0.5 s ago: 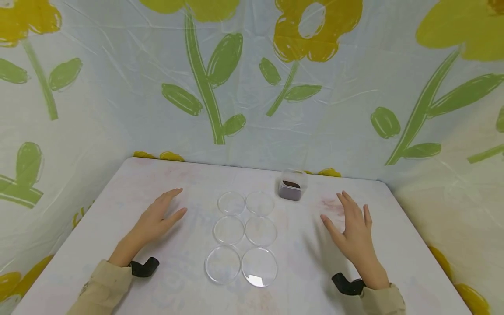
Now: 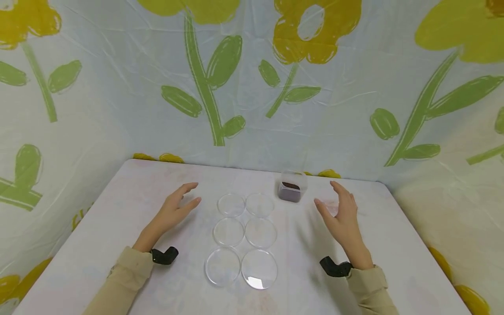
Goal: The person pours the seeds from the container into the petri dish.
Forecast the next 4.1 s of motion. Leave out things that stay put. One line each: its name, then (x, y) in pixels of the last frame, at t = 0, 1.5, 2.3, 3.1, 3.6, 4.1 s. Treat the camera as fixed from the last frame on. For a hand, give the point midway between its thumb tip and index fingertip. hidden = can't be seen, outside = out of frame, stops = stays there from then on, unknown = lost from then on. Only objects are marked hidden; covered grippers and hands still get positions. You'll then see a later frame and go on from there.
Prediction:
clear square plastic seed container: (292, 187) (292, 187) (292, 186) (291, 186) (288, 181) (279, 176)
left hand: (207, 191) (237, 194) (237, 199) stops
right hand: (333, 192) (318, 179) (304, 186) (301, 186) (298, 182) (289, 177)

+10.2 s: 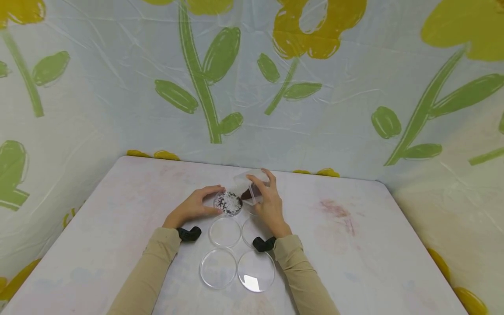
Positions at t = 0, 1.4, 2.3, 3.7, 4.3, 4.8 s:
clear square plastic seed container: (249, 188) (250, 189) (258, 184) (298, 186) stops
right hand: (264, 190) (265, 189) (270, 182) (310, 183) (313, 187) (321, 177)

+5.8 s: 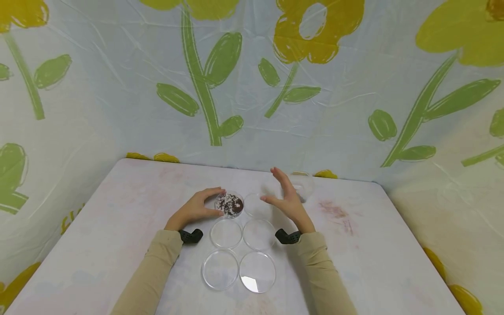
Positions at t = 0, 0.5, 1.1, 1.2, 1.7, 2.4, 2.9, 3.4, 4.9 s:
clear round petri dish lid: (257, 206) (257, 206) (258, 204) (259, 205) (260, 206) (261, 206) (261, 206) (259, 206) (242, 193)
right hand: (277, 182) (270, 199) (270, 202) (270, 203) (275, 207) (275, 204) (274, 204) (272, 203) (246, 192)

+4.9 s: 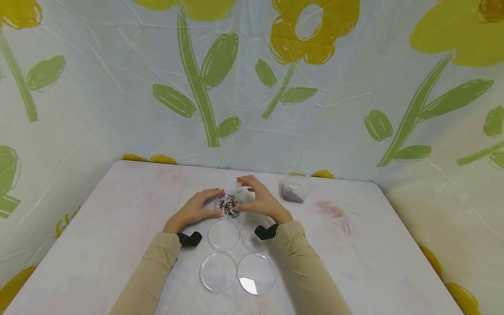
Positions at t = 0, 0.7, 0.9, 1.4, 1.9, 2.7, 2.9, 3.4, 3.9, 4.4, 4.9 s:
clear round petri dish lid: (239, 193) (227, 199) (226, 200) (226, 202) stops
left hand: (231, 203) (229, 200) (228, 200) (229, 201) (226, 202) (218, 229) (222, 232) (226, 232) stops
right hand: (244, 193) (232, 199) (230, 201) (229, 204) (235, 196) (283, 167) (300, 165) (318, 183) (313, 189) (310, 190) (306, 192)

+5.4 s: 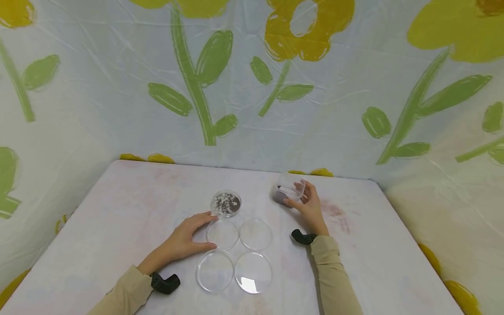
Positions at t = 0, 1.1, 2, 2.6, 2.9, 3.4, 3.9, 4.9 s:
clear square plastic seed container: (288, 191) (271, 188) (250, 212) (248, 215) (247, 216) stops
right hand: (303, 190) (285, 188) (264, 210) (260, 215) stops

